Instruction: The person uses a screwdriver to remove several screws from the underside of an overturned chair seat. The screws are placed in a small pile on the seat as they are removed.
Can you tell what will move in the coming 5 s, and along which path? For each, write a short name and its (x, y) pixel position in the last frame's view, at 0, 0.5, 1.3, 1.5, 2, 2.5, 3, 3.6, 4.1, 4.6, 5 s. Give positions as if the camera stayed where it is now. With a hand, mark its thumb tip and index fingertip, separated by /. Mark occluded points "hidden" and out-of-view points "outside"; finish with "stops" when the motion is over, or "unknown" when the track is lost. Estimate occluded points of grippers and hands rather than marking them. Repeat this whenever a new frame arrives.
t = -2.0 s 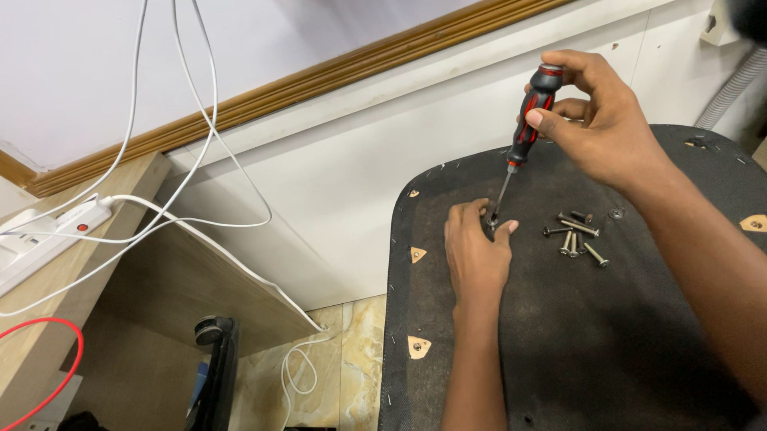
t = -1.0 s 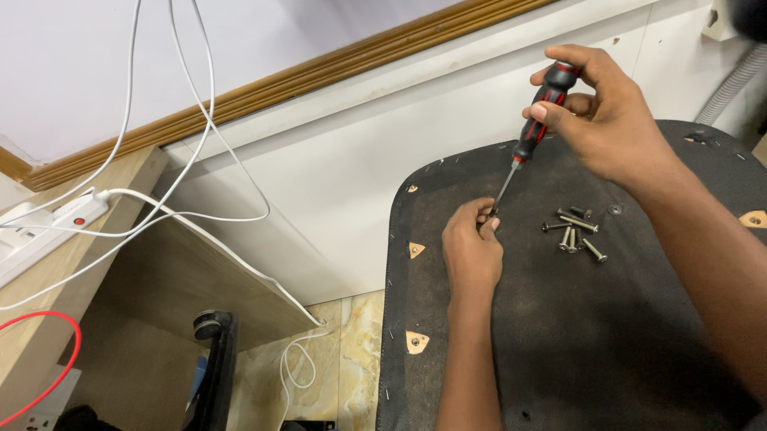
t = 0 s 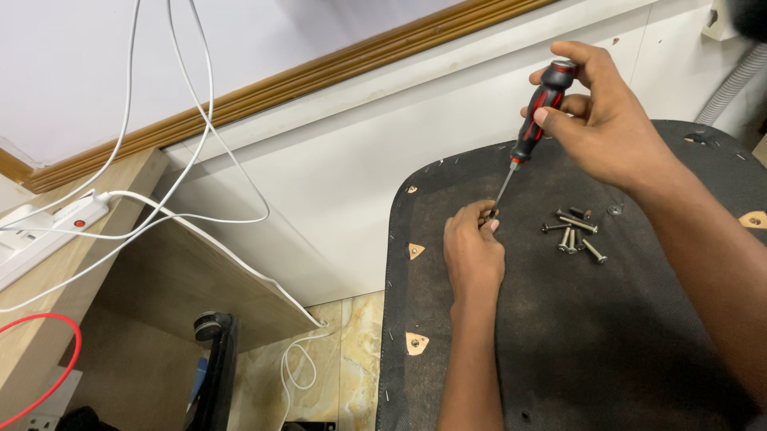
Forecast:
right hand: (543, 113)/(559, 47) (539, 117)/(547, 57) (544, 115)/(552, 57) (533, 121)/(546, 61) (533, 125)/(545, 54) (532, 128)/(540, 62) (539, 126)/(556, 64) (529, 138)/(544, 66) (528, 141)/(539, 72) (532, 135)/(534, 68) (527, 142)/(538, 70)

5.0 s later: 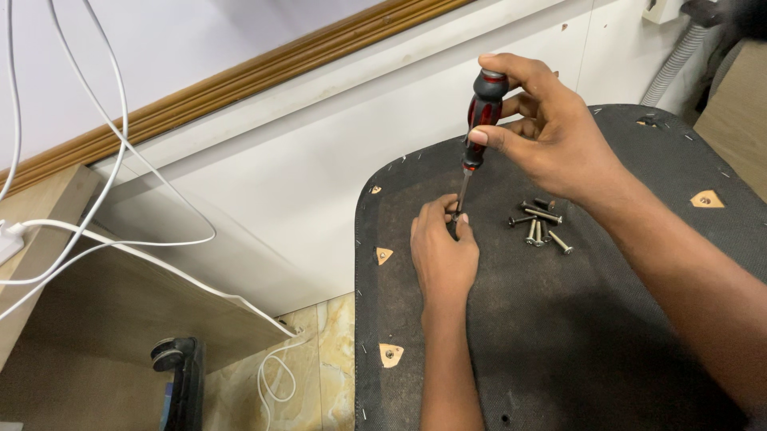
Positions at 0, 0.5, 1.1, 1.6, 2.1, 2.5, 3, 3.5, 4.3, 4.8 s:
dark screw: (457, 215) (460, 215) (448, 217) (445, 218) (445, 220) (442, 221) (443, 219) (447, 217) stops
left hand: (462, 221)/(453, 201) (394, 213)/(389, 200) (413, 220)/(409, 198) (413, 220)/(415, 203) (415, 219)/(419, 204) (416, 221)/(420, 204) (417, 221)/(422, 205) (422, 218)/(428, 204) (427, 219)/(438, 207) (432, 215)/(439, 205)
right hand: (478, 138)/(482, 63) (490, 126)/(493, 52) (477, 126)/(481, 55) (485, 118)/(487, 53) (468, 130)/(477, 56) (471, 127)/(483, 45) (465, 138)/(477, 65) (476, 126)/(482, 48) (474, 133)/(484, 55) (482, 136)/(492, 63)

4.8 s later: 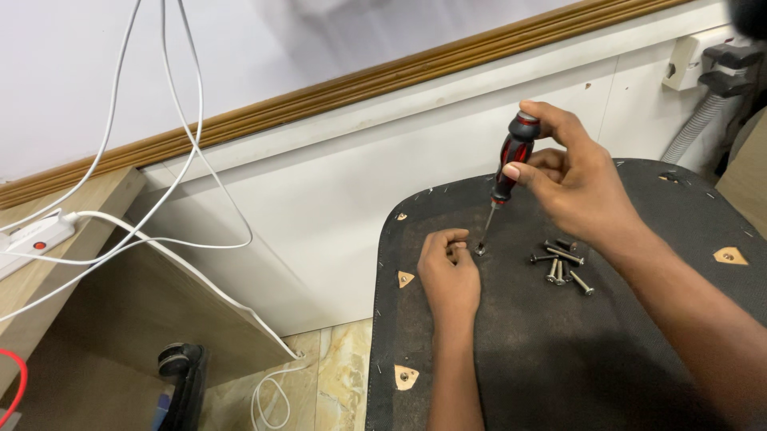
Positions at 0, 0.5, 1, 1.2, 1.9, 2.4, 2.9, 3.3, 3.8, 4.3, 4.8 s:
red and black screwdriver: (507, 175) (516, 170) (512, 168) (514, 167) (519, 163) (513, 170) (508, 172) (513, 173) (516, 172) (524, 170) (527, 175)
dark screw: (481, 248) (498, 245) (500, 245) (500, 245) (495, 240) (488, 244) (484, 240) (479, 243) (479, 242) (482, 241) (487, 241)
left hand: (458, 243)/(466, 234) (499, 251)/(497, 233) (502, 249)/(499, 234) (503, 249)/(499, 233) (489, 246)/(493, 231) (479, 245)/(485, 238) (475, 242)/(481, 235) (470, 244)/(475, 234) (469, 245)/(474, 236) (475, 243)/(480, 234) (480, 244)/(483, 235)
right hand: (515, 172)/(529, 107) (514, 164)/(527, 99) (518, 163)/(519, 98) (510, 164)/(519, 94) (520, 155)/(532, 85) (512, 172)/(521, 96) (520, 165)/(516, 108) (513, 172)/(528, 103) (529, 166)/(546, 102) (522, 170)/(554, 99) (532, 174)/(555, 107)

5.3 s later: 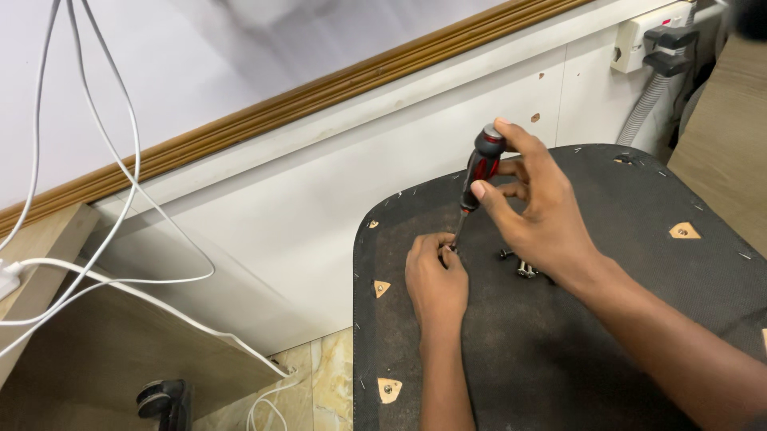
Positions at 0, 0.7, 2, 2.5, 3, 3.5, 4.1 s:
red and black screwdriver: (475, 183) (472, 176) (463, 171) (470, 177) (471, 175) stops
left hand: (447, 249)/(450, 240) (445, 252)/(449, 244) (431, 249)/(436, 240) stops
right hand: (480, 190)/(497, 126) (473, 176)/(485, 103) (472, 163)/(475, 103) (476, 166)/(490, 106) (485, 162)/(493, 99) (483, 166)/(501, 104) (477, 163)/(488, 101)

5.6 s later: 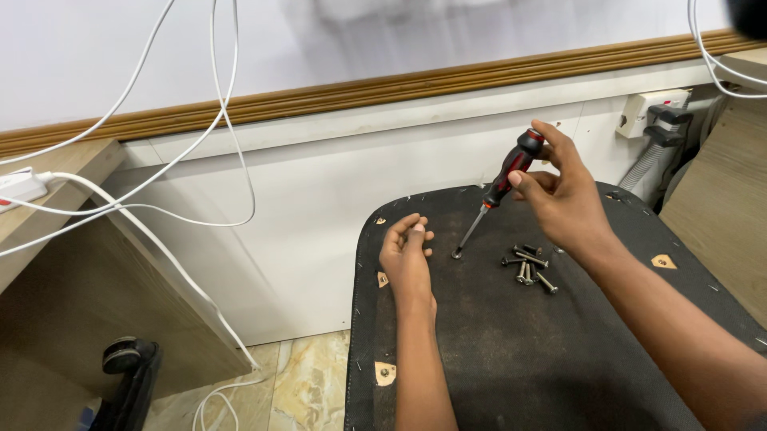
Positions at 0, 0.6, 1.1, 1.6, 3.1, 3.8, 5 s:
red and black screwdriver: (502, 184) (509, 184) (526, 183) (525, 184) (523, 187) (529, 189) (520, 191)
dark screw: (458, 251) (464, 248) (479, 246) (484, 248) (487, 246) (482, 248) (477, 249)
left hand: (419, 229)/(421, 217) (396, 231)/(394, 221) (416, 226)/(414, 218) (420, 231)/(416, 221) (426, 230)/(423, 221) (423, 231)/(422, 222) (431, 230)/(433, 220)
right hand: (515, 176)/(536, 124) (524, 176)/(545, 121) (537, 183)/(566, 126) (542, 178)/(559, 122) (529, 190)/(557, 125) (535, 187)/(563, 123) (523, 188)/(553, 134)

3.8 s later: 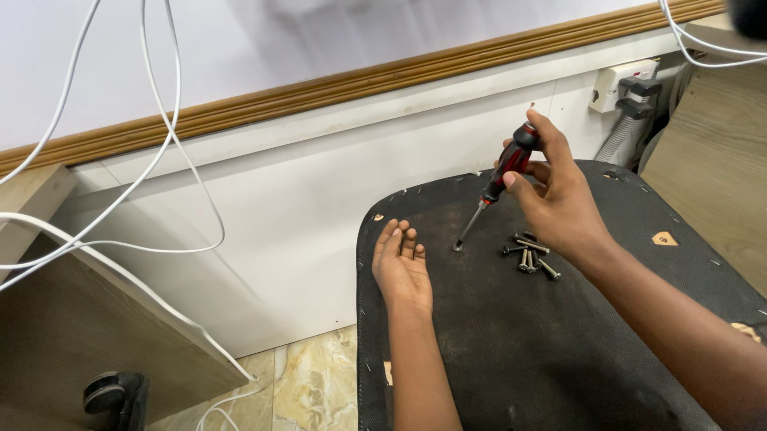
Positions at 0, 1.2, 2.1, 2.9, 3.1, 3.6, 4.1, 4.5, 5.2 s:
left hand: (397, 230)/(395, 220) (405, 228)/(406, 217) (475, 245)/(463, 231) (452, 243)/(457, 222) (449, 242)/(456, 224) (452, 239)/(458, 223) stops

